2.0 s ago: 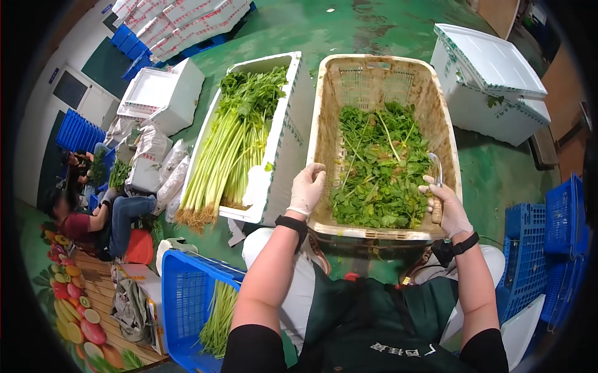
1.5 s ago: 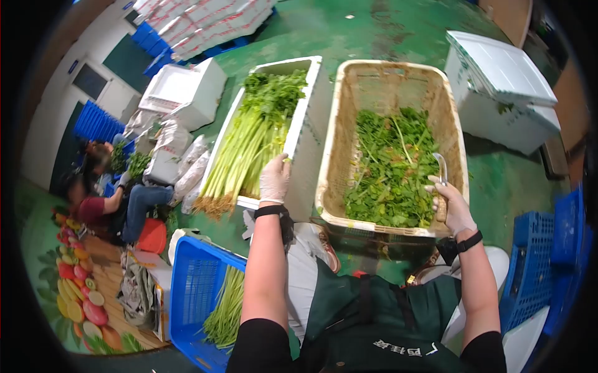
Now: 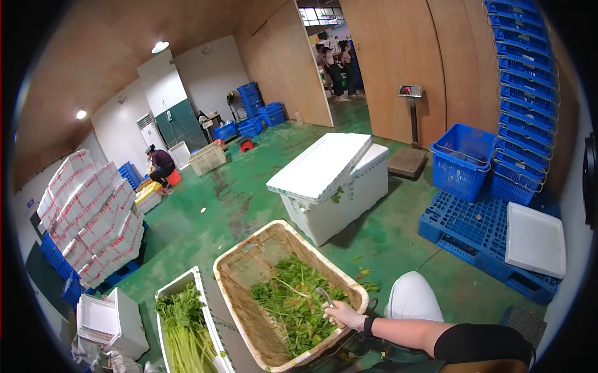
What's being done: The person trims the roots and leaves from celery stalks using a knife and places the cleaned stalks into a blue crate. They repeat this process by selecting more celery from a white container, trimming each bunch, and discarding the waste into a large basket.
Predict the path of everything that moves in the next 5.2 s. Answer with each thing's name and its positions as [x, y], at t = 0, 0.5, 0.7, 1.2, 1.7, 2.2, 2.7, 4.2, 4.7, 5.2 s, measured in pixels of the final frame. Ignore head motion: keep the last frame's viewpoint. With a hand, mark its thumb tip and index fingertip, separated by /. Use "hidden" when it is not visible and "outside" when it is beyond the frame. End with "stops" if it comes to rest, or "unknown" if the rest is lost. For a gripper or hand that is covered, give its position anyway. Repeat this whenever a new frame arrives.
curved knife with wooden handle: hidden hidden hidden [328, 302] [329, 302] [327, 305] [284, 316] [350, 322] [297, 331] [318, 290]
thin celery bunch: hidden hidden hidden hidden [164, 366] [180, 351] [259, 319] [265, 350] [286, 329] [297, 341]

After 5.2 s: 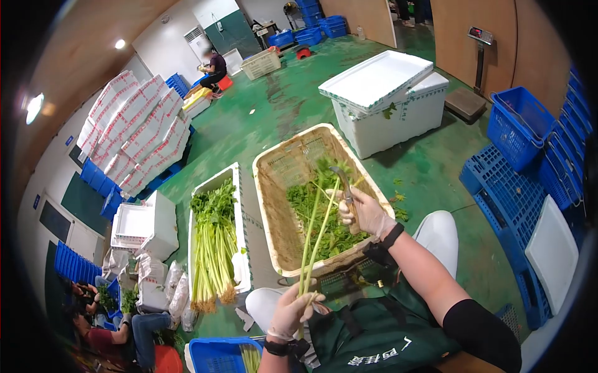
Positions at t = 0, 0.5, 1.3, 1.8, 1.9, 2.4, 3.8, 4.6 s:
curved knife with wooden handle: [348, 196] [346, 206] [345, 201] [351, 206] [363, 197] [355, 212] [351, 215] [285, 204]
thin celery bunch: [313, 244] [325, 257] [341, 267] [320, 279] [293, 283] outside hidden hidden
thick leafy celery bunch: hidden hidden hidden hidden hidden hidden [175, 241] [249, 235]
left hand: [308, 294]/[312, 281] [318, 308]/[320, 290] [317, 333]/[316, 311] [299, 337]/[294, 318] [278, 337]/[273, 321] outside [158, 255]/[154, 254] [282, 204]/[280, 195]
right hand: [350, 191]/[331, 193] [346, 195]/[341, 197] [352, 198]/[343, 206] [355, 208]/[347, 202] [356, 201]/[354, 202] [353, 221]/[350, 218] [351, 226]/[349, 222] [298, 213]/[295, 200]

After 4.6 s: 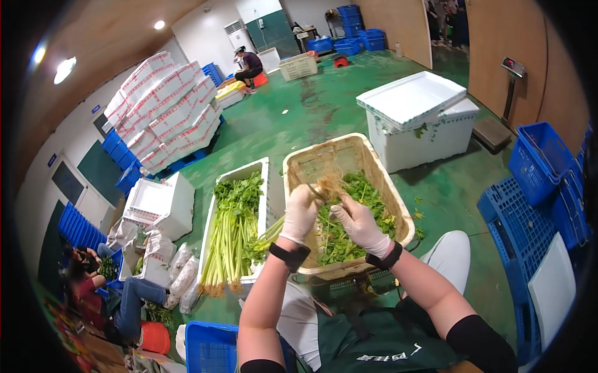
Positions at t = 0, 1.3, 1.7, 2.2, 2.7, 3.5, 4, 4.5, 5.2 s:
curved knife with wooden handle: [324, 199] [364, 227] [372, 267] [371, 236] [364, 211] [377, 209] [359, 210] [369, 205] [355, 200]
thick leafy celery bunch: [283, 224] [301, 256] [301, 257] [313, 230] [340, 224] [356, 221] [342, 223] [337, 238] [345, 241]
left hand: [318, 199]/[318, 190] [333, 267]/[319, 244] [287, 251]/[285, 242] [327, 239]/[315, 226] [350, 244]/[351, 238] [357, 242]/[354, 238] [356, 246]/[352, 240] [349, 251]/[348, 248] [343, 250]/[339, 232]
right hand: [336, 209]/[333, 197] [352, 246]/[348, 241] [359, 269]/[350, 268] [357, 251]/[355, 245] [355, 211]/[354, 208] [377, 221]/[371, 196] [371, 218]/[371, 210] [368, 212]/[366, 199] [356, 190]/[341, 198]

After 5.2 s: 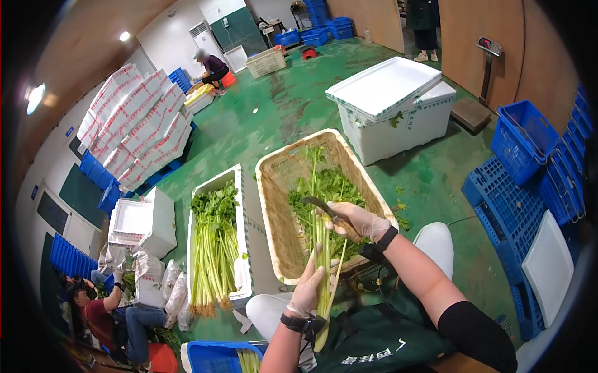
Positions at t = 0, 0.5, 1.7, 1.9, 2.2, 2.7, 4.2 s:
curved knife with wooden handle: [330, 213] hidden [328, 196] [315, 216] [311, 211] [333, 187] [330, 205]
thick leafy celery bunch: [324, 256] [327, 247] [303, 260] [305, 264] [307, 264] [302, 265] [302, 266]
left hand: [323, 267]/[318, 246] [319, 267]/[317, 249] [304, 283]/[306, 266] [306, 285]/[306, 267] [310, 290]/[307, 270] [303, 286]/[303, 268] [305, 286]/[302, 270]
right hand: [330, 202]/[316, 211] [328, 202]/[326, 197] [331, 188]/[317, 195] [317, 205]/[305, 219] [311, 202]/[302, 216] [329, 193]/[324, 183] [318, 214]/[315, 208]

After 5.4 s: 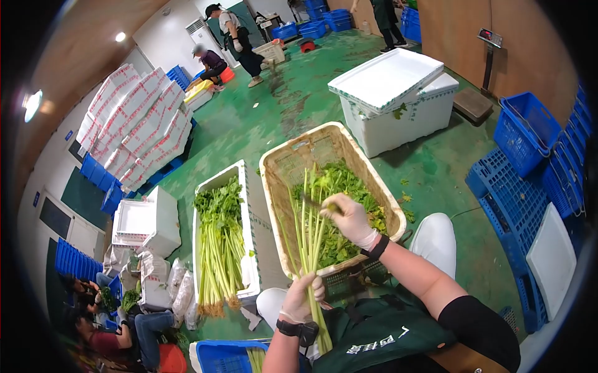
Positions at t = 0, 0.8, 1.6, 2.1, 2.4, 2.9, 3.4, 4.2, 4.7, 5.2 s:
curved knife with wooden handle: [320, 207] [327, 195] [339, 192] [355, 174] [337, 201] [344, 179] [322, 202] [357, 212] [363, 232] [362, 229]
thick leafy celery bunch: [309, 261] [313, 256] [299, 261] [298, 263] [298, 263] [295, 265] [299, 264] [215, 318] outside hidden
left hand: [312, 274]/[313, 275] [319, 277]/[318, 271] [297, 281]/[301, 283] [295, 282]/[300, 286] [297, 282]/[302, 281] [297, 282]/[300, 277] [305, 280]/[307, 278] [217, 315]/[211, 306] outside [223, 301]/[221, 299]
right hand: [324, 211]/[328, 199] [329, 199]/[329, 187] [342, 182]/[331, 191] [345, 171]/[347, 163] [330, 184]/[325, 192] [340, 179]/[333, 174] [325, 207]/[317, 193] [349, 209]/[349, 209] [354, 225]/[353, 225] [358, 221]/[357, 219]

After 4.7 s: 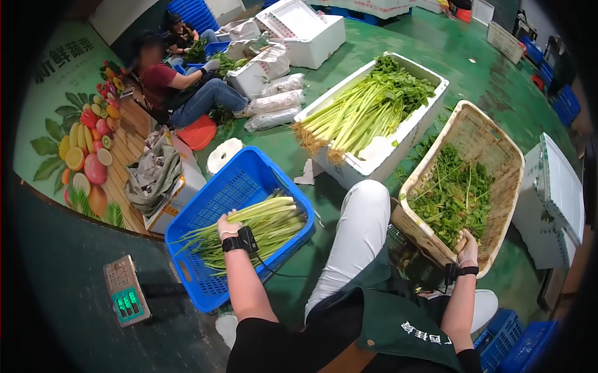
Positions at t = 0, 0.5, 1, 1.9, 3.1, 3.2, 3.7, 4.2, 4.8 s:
curved knife with wooden handle: [462, 241] [464, 238] [462, 239] [508, 206] [496, 207] [490, 206] [472, 242] [466, 212] [474, 229]
leafy celery bunch: hidden hidden [356, 125] [463, 119] [450, 179] [446, 178] [441, 177] [467, 194] [469, 198]
left hand: [222, 211]/[233, 214] [334, 147]/[333, 144] [350, 149]/[345, 147] [483, 126]/[490, 121] [475, 205]/[491, 189] [470, 214]/[487, 190] [442, 183]/[442, 172] [459, 220]/[469, 201] [461, 221]/[465, 196]
right hand: [466, 229]/[464, 228] [471, 231]/[470, 228] [469, 231]/[469, 228] [503, 216]/[510, 200] [488, 212]/[493, 201] [483, 209]/[487, 202] [463, 245]/[460, 245] [459, 227]/[464, 219] [467, 234]/[462, 230]

